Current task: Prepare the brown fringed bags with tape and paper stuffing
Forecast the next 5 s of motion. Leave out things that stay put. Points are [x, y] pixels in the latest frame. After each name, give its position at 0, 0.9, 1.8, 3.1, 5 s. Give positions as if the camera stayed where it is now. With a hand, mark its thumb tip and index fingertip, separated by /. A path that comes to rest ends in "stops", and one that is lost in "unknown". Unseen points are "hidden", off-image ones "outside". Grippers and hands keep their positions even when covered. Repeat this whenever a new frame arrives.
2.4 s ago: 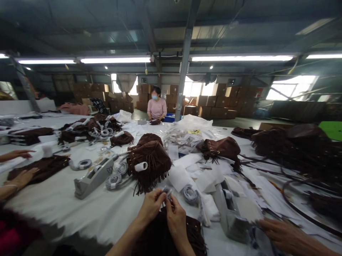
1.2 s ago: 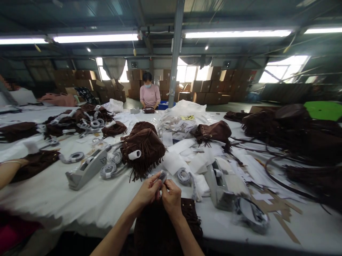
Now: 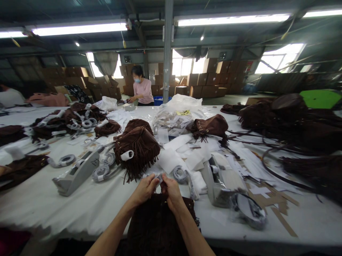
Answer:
coiled strap in grey-white wrapping: [159, 178] [159, 180] [159, 178] [156, 184] [151, 183]
left hand: [159, 178]/[155, 185] [160, 171]/[157, 185] [177, 168]/[179, 177] [161, 176]/[162, 182] [154, 186]/[153, 183]
right hand: [163, 172]/[163, 184] [153, 179]/[157, 173] [156, 178]/[157, 173] [160, 176]/[158, 173] [263, 200]/[254, 193]

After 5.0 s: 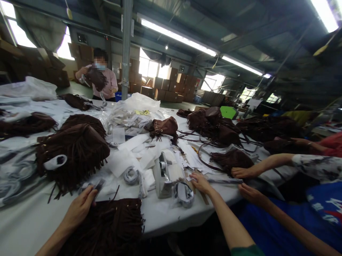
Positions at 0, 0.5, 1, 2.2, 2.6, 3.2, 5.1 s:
coiled strap in grey-white wrapping: [92, 188] [86, 190] [83, 190] [89, 184] [89, 185] [96, 180] [88, 185]
left hand: [95, 190]/[96, 186] [96, 189]/[98, 188] [85, 184]/[93, 189] [91, 186]/[92, 195] [97, 184]/[92, 195] [102, 180]/[100, 187] [102, 188]/[104, 191]
right hand: [192, 180]/[188, 176] [195, 173]/[193, 174] [115, 184]/[116, 190] [90, 185]/[95, 189] [98, 184]/[100, 191] [105, 180]/[104, 185] unknown

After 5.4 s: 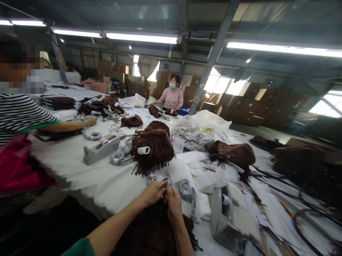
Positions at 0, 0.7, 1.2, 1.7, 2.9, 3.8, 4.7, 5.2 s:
coiled strap in grey-white wrapping: [157, 181] [157, 184] [157, 184] [157, 188] [154, 191] [158, 184] [156, 184] [156, 185]
left hand: [165, 189]/[165, 193] [167, 193]/[164, 197] [166, 189]/[164, 193] [166, 188]/[162, 197] [161, 189]/[159, 191] [167, 181]/[166, 179] [160, 180]/[161, 178] [162, 183]/[162, 178]
right hand: [169, 186]/[164, 190] [170, 183]/[167, 185] [167, 191]/[164, 192] [166, 186]/[166, 189] [161, 190]/[160, 189] [168, 183]/[166, 181] [165, 183]/[163, 180] [165, 186]/[161, 182]

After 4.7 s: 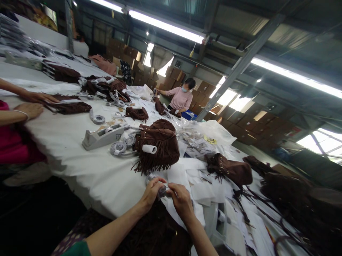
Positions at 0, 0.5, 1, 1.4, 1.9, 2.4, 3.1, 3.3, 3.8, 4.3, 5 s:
brown fringed suede bag: [156, 232] [156, 232] [156, 232] [156, 232] [156, 232] [156, 232] [157, 245] [157, 245] [157, 244] [159, 242] [155, 247]
coiled strap in grey-white wrapping: [160, 188] [158, 189] [156, 187] [154, 187] [154, 187] [156, 188] [157, 191] [158, 191] [158, 191] [156, 189] [153, 187]
left hand: [165, 185]/[165, 182] [168, 189]/[167, 183] [169, 198]/[164, 187] [169, 200]/[163, 191] [169, 200]/[162, 194] [167, 198]/[164, 194] [165, 204]/[167, 202] [164, 204]/[166, 201] [166, 201]/[163, 194] [165, 196]/[159, 186] [164, 194]/[161, 187]
right hand: [170, 189]/[168, 186] [170, 193]/[166, 188] [190, 209]/[190, 199] [231, 239]/[226, 244] outside [206, 252]/[203, 250] [170, 197]/[171, 213] [169, 197]/[173, 216] [170, 200]/[170, 209] [167, 195]/[169, 198] [168, 194]/[169, 194]

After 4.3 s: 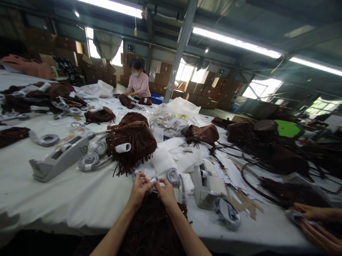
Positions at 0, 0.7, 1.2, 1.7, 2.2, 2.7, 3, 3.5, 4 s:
brown fringed suede bag: [154, 225] [151, 231] [152, 234] [149, 223] [154, 224] [161, 224] [160, 220] [161, 219] [160, 214]
coiled strap in grey-white wrapping: [146, 180] [143, 180] [132, 174] [109, 184] [120, 186] stops
left hand: [152, 182]/[145, 176] [151, 181]/[147, 177] [139, 170]/[135, 168] [121, 183]/[113, 176] [160, 211]/[163, 205] [166, 188]/[167, 199] [163, 184]/[165, 190] [165, 182]/[165, 190] [161, 164]/[161, 165]
right hand: [154, 181]/[158, 181] [155, 179]/[157, 179] [170, 233]/[168, 218] [174, 197]/[169, 195] [160, 184]/[162, 191] [159, 207]/[158, 216] [161, 199]/[160, 208] [163, 194]/[162, 209] [163, 198]/[158, 198]

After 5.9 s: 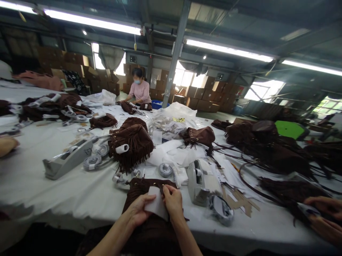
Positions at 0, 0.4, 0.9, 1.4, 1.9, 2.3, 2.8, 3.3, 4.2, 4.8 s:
white wrapping paper sheet: [156, 203] [157, 200] [158, 198] [155, 193] [156, 198] [154, 198] [154, 196] [154, 194] [157, 196] [154, 198]
left hand: [157, 191]/[158, 190] [159, 192]/[158, 192] [161, 194]/[160, 190] [159, 189]/[158, 191] [159, 191]/[158, 191] [158, 192]/[157, 193] [159, 196]/[156, 192] [157, 192]/[157, 192] [156, 199]/[161, 193] [154, 189]/[156, 196]

